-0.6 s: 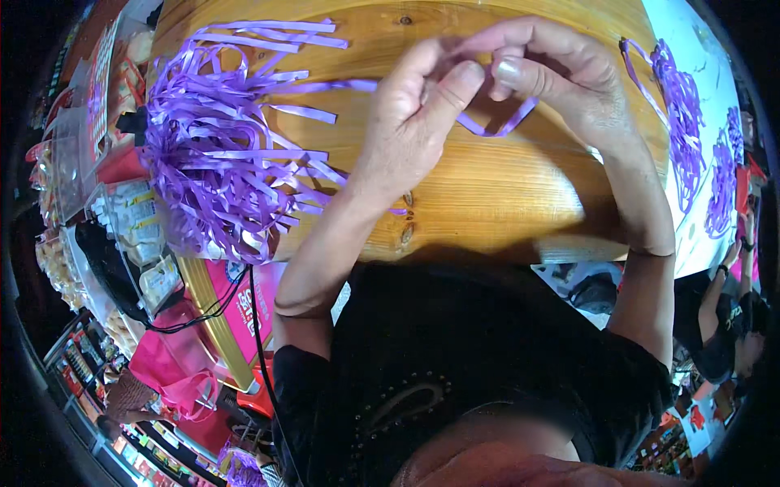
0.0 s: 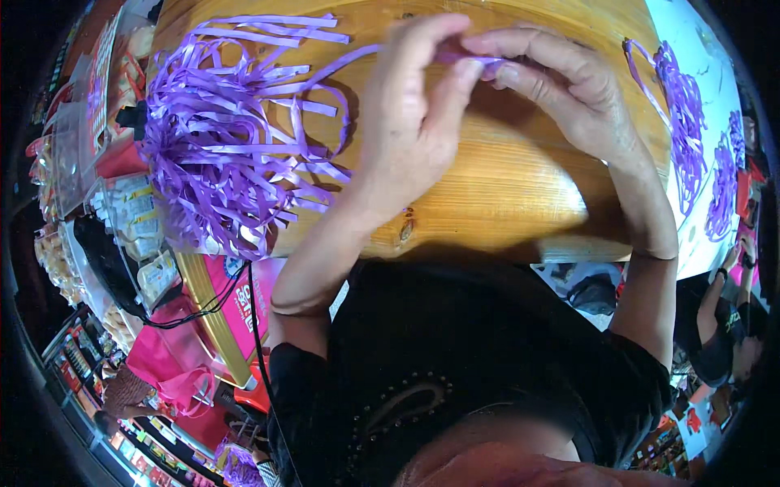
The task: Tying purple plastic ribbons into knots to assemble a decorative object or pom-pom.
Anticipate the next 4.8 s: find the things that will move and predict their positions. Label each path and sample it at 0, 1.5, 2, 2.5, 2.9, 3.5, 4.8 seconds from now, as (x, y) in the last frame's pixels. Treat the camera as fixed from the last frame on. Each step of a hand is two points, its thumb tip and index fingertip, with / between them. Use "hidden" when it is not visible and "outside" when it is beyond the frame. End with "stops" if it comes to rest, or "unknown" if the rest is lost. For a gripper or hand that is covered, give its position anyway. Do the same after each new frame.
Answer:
purple ribbon strip: (485, 63) (457, 64) (455, 29) (440, 58) (447, 23) (435, 29) (428, 63)
left hand: (461, 64)/(455, 36) (435, 60)/(428, 40) (437, 51)/(426, 34) (418, 47)/(406, 41) (433, 42)/(427, 35) (439, 46)/(429, 32) (442, 67)/(444, 59)
right hand: (503, 76)/(476, 48) (476, 75)/(463, 69) (510, 36)/(468, 19) (482, 62)/(472, 50) (486, 35)/(452, 18) (468, 48)/(445, 27) (488, 72)/(454, 38)

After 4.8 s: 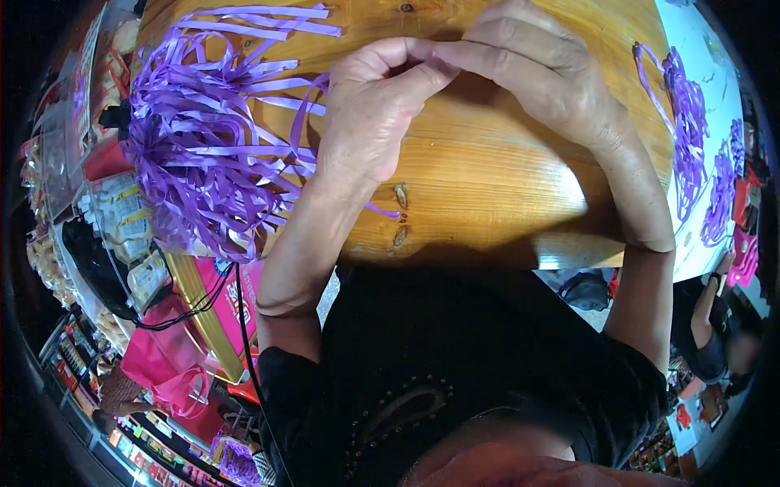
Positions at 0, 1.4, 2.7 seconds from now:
purple ribbon strip: (429, 61) (450, 47) (448, 46)
left hand: (444, 65)/(446, 56) (453, 59)/(444, 45) (432, 62)/(436, 40)
right hand: (498, 77)/(463, 37) (483, 58)/(477, 16) (483, 56)/(473, 34)

